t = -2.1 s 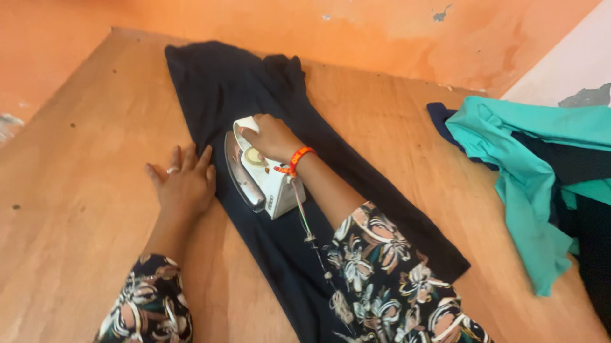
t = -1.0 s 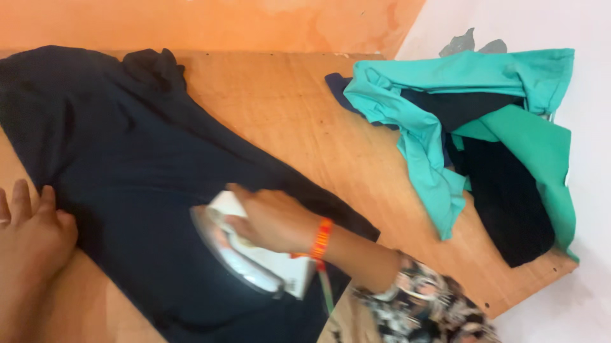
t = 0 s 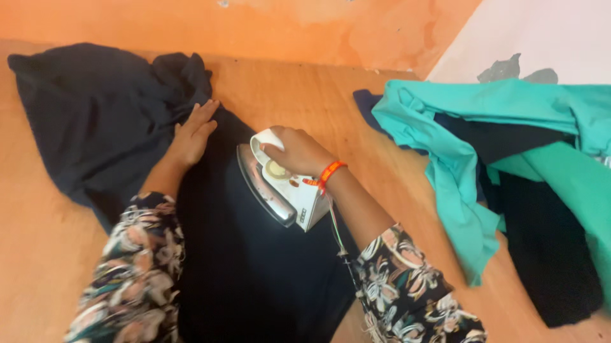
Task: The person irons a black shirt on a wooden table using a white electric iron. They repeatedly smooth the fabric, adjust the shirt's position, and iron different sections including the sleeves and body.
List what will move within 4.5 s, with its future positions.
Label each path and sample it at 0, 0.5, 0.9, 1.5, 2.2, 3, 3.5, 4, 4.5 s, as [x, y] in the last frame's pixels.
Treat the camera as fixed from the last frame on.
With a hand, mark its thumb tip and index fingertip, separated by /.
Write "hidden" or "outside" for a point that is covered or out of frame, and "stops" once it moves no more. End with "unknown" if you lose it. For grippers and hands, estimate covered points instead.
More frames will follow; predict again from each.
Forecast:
white electric iron: [282, 183] [242, 224] [215, 213] [257, 246] [326, 240] [336, 236] [311, 251] [270, 191] [290, 177]
black shirt: [196, 186] [198, 180] [198, 180] [200, 176] [210, 176] [205, 174] [203, 178] [202, 178] [211, 169]
left hand: [217, 126]/[219, 106] [160, 208]/[164, 190] [237, 189]/[177, 145] [275, 235]/[279, 175] [342, 232]/[354, 175] [310, 159]/[301, 145] [280, 171]/[281, 152] [232, 147]/[231, 133] [311, 160]/[288, 116]
right hand: [262, 147]/[269, 142] [230, 164]/[243, 164] [315, 217]/[327, 188] [350, 227]/[351, 190] [374, 203]/[365, 176] [372, 191]/[372, 172] [307, 218]/[311, 200] [273, 159]/[280, 134] [338, 189]/[356, 163]

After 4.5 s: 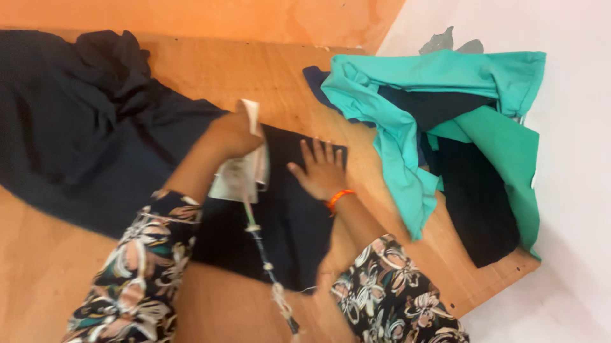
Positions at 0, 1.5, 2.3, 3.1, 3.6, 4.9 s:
white electric iron: [243, 160] [261, 151] [263, 153] [218, 166] [170, 186] [221, 167]
black shirt: [158, 157] [152, 172] [143, 170] [145, 159] stops
left hand: [261, 141]/[234, 100] [161, 119]/[153, 106] [119, 108]/[107, 91] [28, 159]/[12, 137] [16, 166]/outside [23, 167]/[0, 143]
right hand: [290, 167]/[305, 142] [257, 135]/[248, 115] [241, 130]/[255, 116] [193, 152]/[205, 133] [137, 177]/[147, 152] [206, 122]/[211, 106]

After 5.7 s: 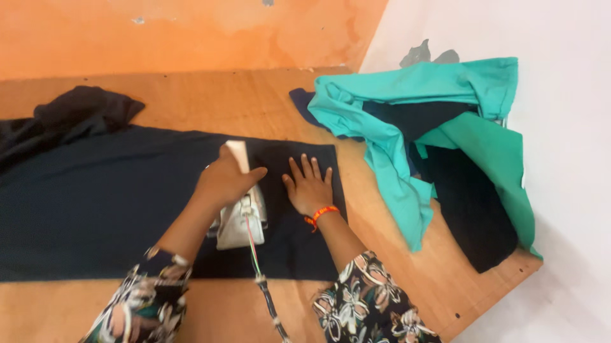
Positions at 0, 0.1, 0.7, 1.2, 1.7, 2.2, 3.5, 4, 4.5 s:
white electric iron: [241, 200] [252, 195] [204, 181] [187, 200] [199, 179] [142, 188] [150, 218] [147, 187] [152, 216]
left hand: [263, 169]/[226, 154] [272, 170]/[244, 146] [212, 156]/[192, 116] [196, 178]/[185, 131] [204, 155]/[190, 115] [143, 167]/[131, 122] [151, 196]/[151, 142] [148, 164]/[128, 120] [158, 186]/[133, 144]
right hand: [286, 176]/[294, 156] [291, 176]/[297, 157] [310, 179]/[314, 159] [308, 178]/[313, 156] [228, 171]/[234, 149] stops

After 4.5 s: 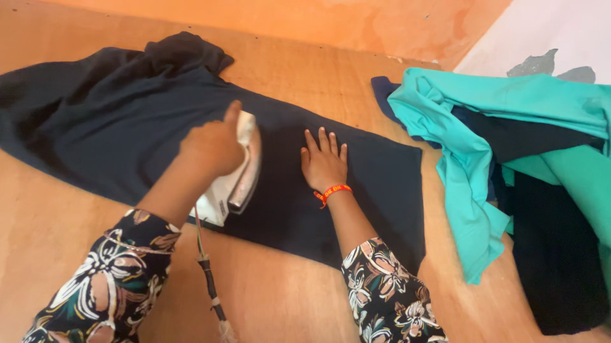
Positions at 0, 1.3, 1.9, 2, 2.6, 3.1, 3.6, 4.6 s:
white electric iron: [230, 171] [241, 165] [218, 162] [254, 176] [171, 156] [256, 135] [202, 147] [331, 200]
black shirt: [215, 152] [215, 152] [215, 152] [215, 152] [215, 152] [215, 152] [215, 152] [258, 187]
left hand: [242, 145]/[232, 100] [105, 135]/[81, 113] [103, 134]/[86, 112] [101, 134]/[85, 111] [52, 123]/[55, 108] [81, 130]/[52, 108] [211, 123]/[172, 97] [207, 136]/[184, 100]
right hand: [304, 150]/[309, 130] [242, 156]/[215, 129] [218, 148]/[187, 124] [260, 165]/[225, 145] [155, 138]/[125, 112] [241, 103]/[239, 95] [267, 134]/[286, 116] [364, 165]/[358, 157]

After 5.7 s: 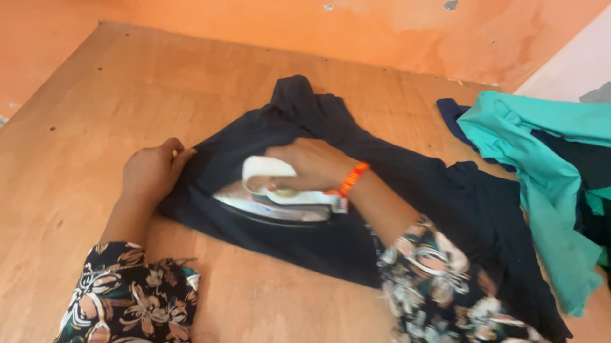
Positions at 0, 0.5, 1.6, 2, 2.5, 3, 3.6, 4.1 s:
white electric iron: [279, 194] [242, 172] [292, 213] [286, 183] [257, 190] [217, 181] [356, 184] [404, 209]
left hand: [193, 153]/[180, 157] [191, 172]/[168, 145] [201, 143]/[216, 121] [201, 158]/[196, 137] [179, 151]/[166, 130] [108, 117]/[104, 98] [238, 182]/[243, 153] [236, 173]/[231, 146]
right hand: [270, 187]/[275, 168] [227, 154]/[240, 134] [271, 199]/[291, 189] [260, 154]/[291, 148] [225, 172]/[251, 162] [179, 157]/[212, 148] [328, 154]/[351, 148] [373, 184]/[382, 182]

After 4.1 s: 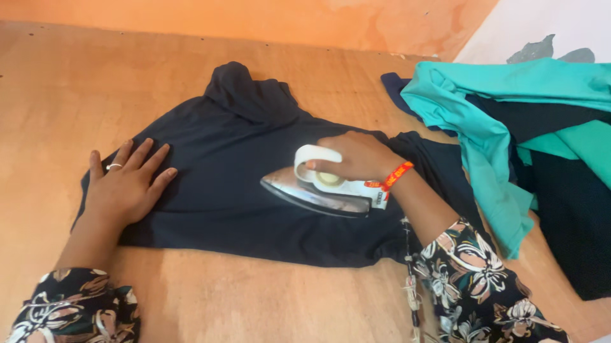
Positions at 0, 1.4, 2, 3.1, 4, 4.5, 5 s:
white electric iron: [325, 183] [282, 155] [264, 161] stops
black shirt: [282, 191] [282, 191] [282, 191] [286, 199] [287, 194] [291, 207] [291, 207]
left hand: [173, 173]/[164, 146] [199, 180]/[176, 141] [186, 180]/[164, 140] [210, 110]/[209, 97] [216, 117]/[192, 112] [172, 119]/[162, 119] [219, 108]/[213, 90]
right hand: [308, 163]/[322, 160] [251, 122]/[278, 124] [288, 154]/[299, 129] [276, 106]/[285, 104] [280, 105]/[280, 80] [274, 109]/[279, 90] [284, 104]/[295, 87]

